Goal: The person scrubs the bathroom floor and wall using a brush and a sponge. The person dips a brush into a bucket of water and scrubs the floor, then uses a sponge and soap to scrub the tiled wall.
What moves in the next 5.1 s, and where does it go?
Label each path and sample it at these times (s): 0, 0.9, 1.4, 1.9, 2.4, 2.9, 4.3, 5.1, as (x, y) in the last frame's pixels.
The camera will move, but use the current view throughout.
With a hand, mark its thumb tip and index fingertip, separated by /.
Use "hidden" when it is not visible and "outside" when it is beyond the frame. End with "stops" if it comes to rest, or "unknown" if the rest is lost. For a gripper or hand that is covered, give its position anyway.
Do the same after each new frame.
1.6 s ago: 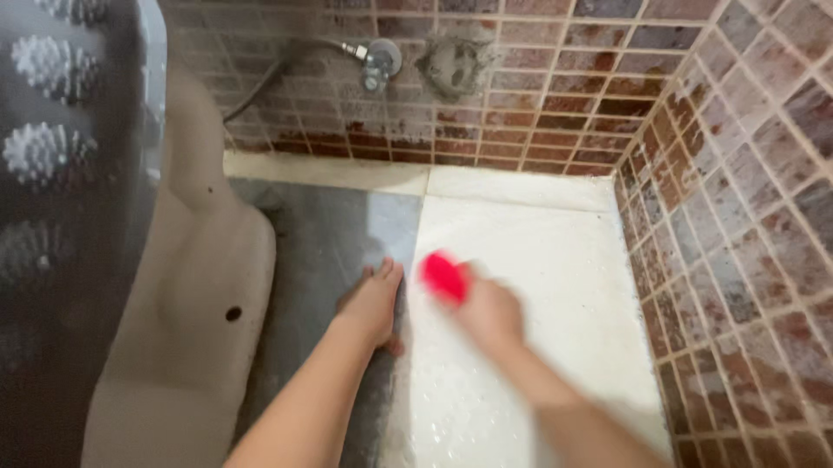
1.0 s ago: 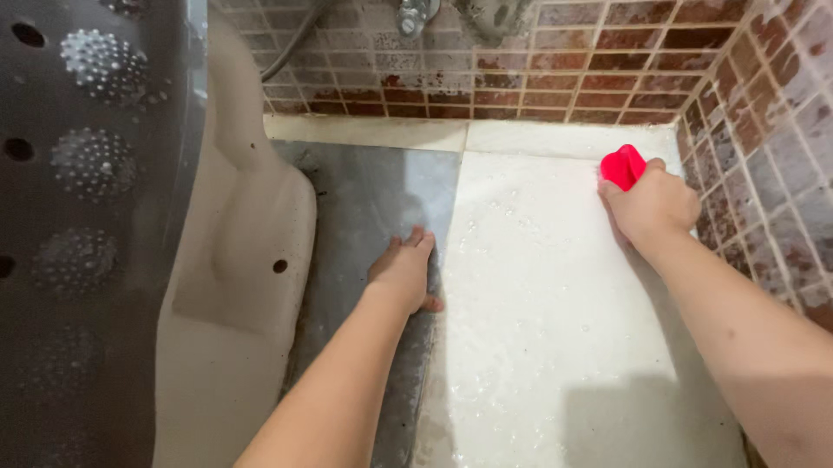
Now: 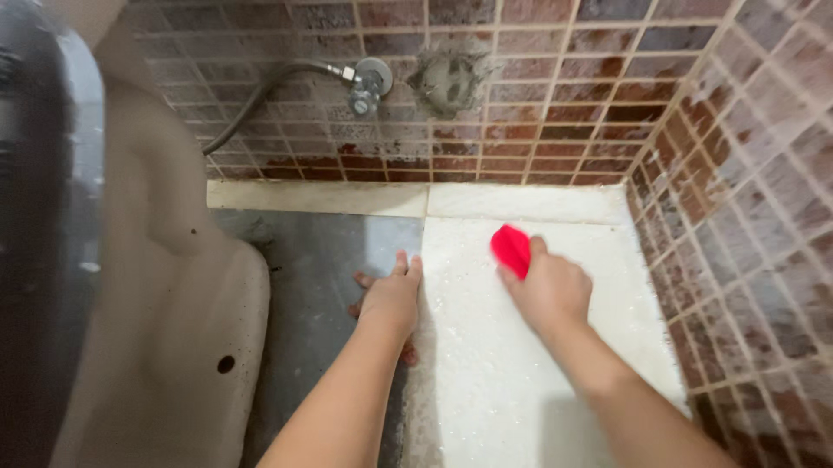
red scrub brush: (515, 257) (569, 325) (570, 335) stops
left hand: (408, 334)/(419, 264) (440, 333)/(438, 335) (447, 52)/(432, 49) unknown
right hand: (513, 262)/(547, 248) (547, 338)/(573, 292) (537, 25)/outside unknown

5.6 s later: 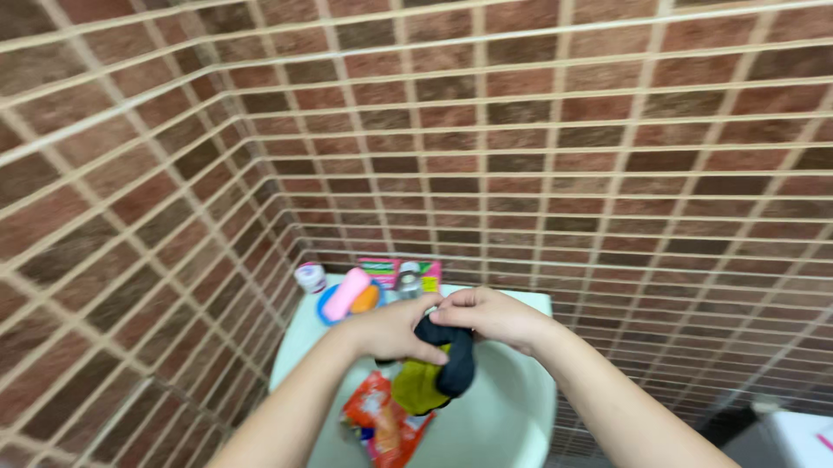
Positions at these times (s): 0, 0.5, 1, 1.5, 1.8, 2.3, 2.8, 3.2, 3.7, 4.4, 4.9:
black and yellow cleaning cloth: (436, 364) (398, 406) (353, 359) (332, 375) (354, 390) (411, 373) (388, 387) (389, 391) (382, 395) (403, 386) (419, 398)
orange Tide detergent packet: (384, 420) (384, 420) (384, 420) (403, 425) (461, 363) (509, 280) (522, 286) stops
left hand: (439, 362)/(447, 314) (408, 356)/(397, 378) (355, 358)/(350, 334) (341, 351)/(330, 335) (371, 364)/(359, 352) (407, 336)/(405, 323) (412, 355)/(407, 325) (409, 360)/(397, 340) (399, 335)/(406, 331) (401, 341)/(412, 344) (401, 361)/(402, 342)
right hand: (441, 319)/(441, 320) (416, 311)/(431, 291) (408, 402)/(403, 369) (402, 398)/(399, 390) (474, 327)/(469, 326) (527, 286)/(572, 279) (430, 292)/(450, 264) (410, 288)/(429, 269) (426, 294)/(416, 279) (406, 345)/(401, 365) (415, 351)/(397, 359)

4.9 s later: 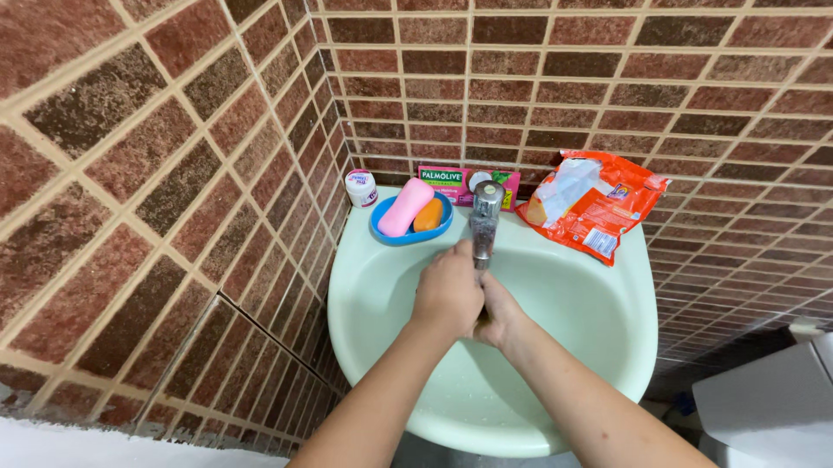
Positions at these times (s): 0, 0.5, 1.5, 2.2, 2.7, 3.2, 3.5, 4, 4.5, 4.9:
black and yellow cleaning cloth: (482, 315) (476, 305) (482, 306) (476, 303) (509, 297) (491, 306) (492, 310) (473, 319) (473, 300) (462, 292)
left hand: (469, 277)/(468, 258) (450, 259)/(452, 264) (472, 271)/(483, 294) (458, 276)/(474, 278) (459, 285)/(458, 293) (419, 286)/(425, 278) (443, 274)/(447, 278) (466, 256)/(498, 267) (485, 264)/(491, 269) (481, 257)/(482, 268)
right hand: (469, 269)/(448, 276) (473, 285)/(469, 279) (485, 265)/(457, 278) (460, 279)/(458, 280) (490, 311)/(501, 287) (499, 267)/(484, 283) (476, 300)/(483, 283) (454, 259)/(458, 275) (503, 259)/(522, 259) (497, 223)/(480, 179)

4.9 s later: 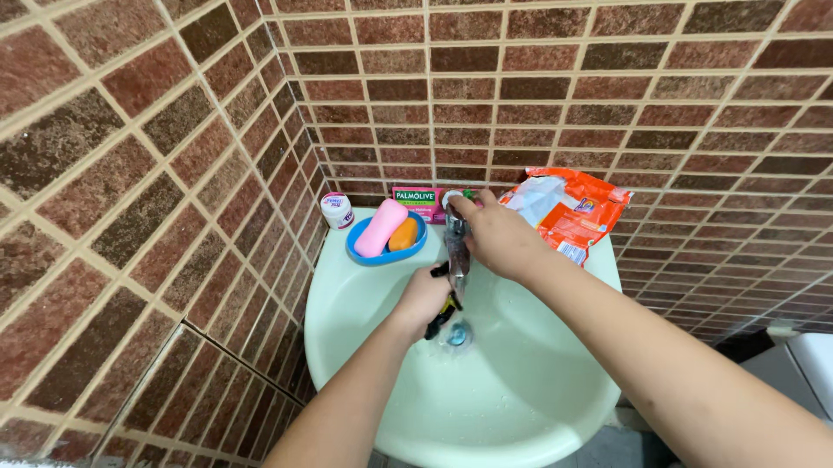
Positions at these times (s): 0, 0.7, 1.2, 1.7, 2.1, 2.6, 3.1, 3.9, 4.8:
black and yellow cleaning cloth: (442, 309) (421, 306) (424, 314) (464, 334) (482, 340) (526, 304) (524, 306) (493, 328) (504, 329)
orange Tide detergent packet: (566, 211) (566, 211) (566, 211) (566, 211) (566, 218) (554, 214) (591, 212) (538, 229) (561, 226)
left hand: (460, 274)/(461, 285) (454, 298)/(451, 291) (439, 301)/(440, 280) (478, 276)/(467, 303) (507, 290)/(502, 305) (526, 234)/(539, 246) (517, 256)/(524, 260) (469, 273)/(496, 276) (490, 276)/(515, 280)
right hand: (472, 241)/(453, 199) (466, 220)/(450, 198) (461, 238)/(457, 201) (593, 219)/(621, 218) (597, 218)/(592, 212) (630, 200)/(556, 229) (598, 215)/(571, 233) (542, 222)/(544, 208) (552, 221)/(547, 203)

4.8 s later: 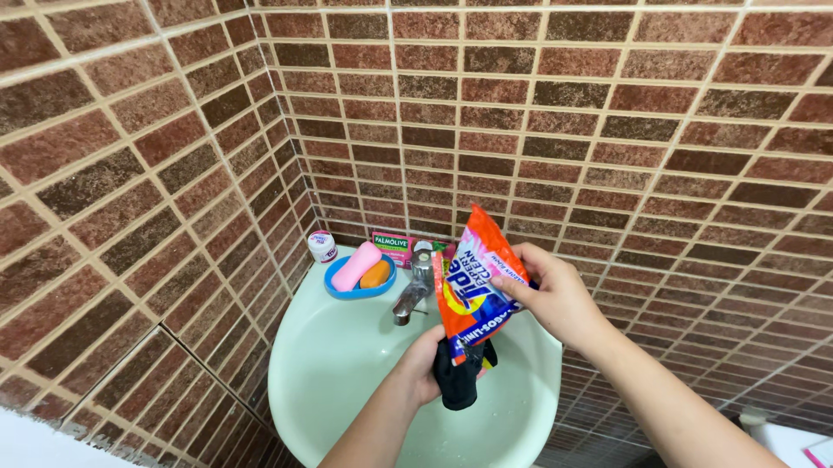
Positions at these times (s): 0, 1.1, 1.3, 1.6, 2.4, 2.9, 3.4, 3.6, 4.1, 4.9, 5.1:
black and yellow cleaning cloth: (459, 374) (460, 369) (461, 367) (454, 358) (452, 352) (457, 354) (446, 350) (437, 358) (377, 370) (372, 370) (393, 362)
orange Tide detergent packet: (478, 283) (480, 270) (471, 274) (485, 269) (485, 255) (480, 255) (509, 284) (557, 281) (511, 273) (504, 275) (504, 275)
left hand: (453, 322)/(476, 329) (458, 322)/(477, 330) (455, 322)/(472, 319) (423, 307)/(476, 321) (429, 310)/(476, 314) (439, 305)/(481, 316) (443, 303)/(459, 320) (441, 312)/(454, 334) (383, 324)/(392, 342) (373, 324)/(380, 335) (394, 337)/(394, 333)
right hand: (494, 278)/(494, 262) (501, 273)/(500, 256) (501, 271)/(500, 256) (514, 259)/(514, 243) (503, 260)/(505, 242) (505, 258)/(506, 245) (546, 293)/(528, 283) (565, 301)/(547, 274) (530, 293)/(542, 318) (441, 351)/(437, 374) (420, 351)/(416, 357)

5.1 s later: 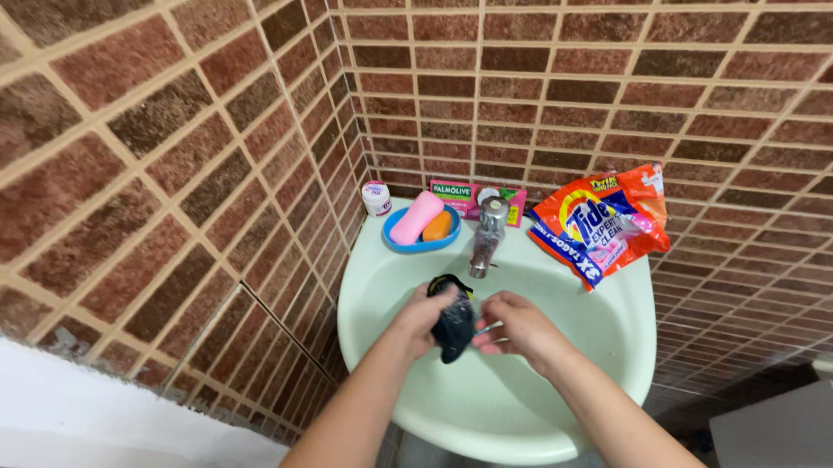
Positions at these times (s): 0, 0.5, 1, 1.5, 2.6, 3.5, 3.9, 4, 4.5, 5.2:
black and yellow cleaning cloth: (452, 317) (479, 309) (485, 313) (491, 314) (545, 315) hidden hidden hidden hidden hidden
left hand: (453, 291)/(449, 288) (486, 268)/(484, 283) (490, 269)/(491, 283) (495, 279)/(500, 287) (547, 263)/(567, 274) unknown
right hand: (488, 304)/(481, 310) (490, 213)/(500, 187) (501, 232)/(484, 202) (511, 222)/(481, 206) (563, 264)/(572, 272) unknown

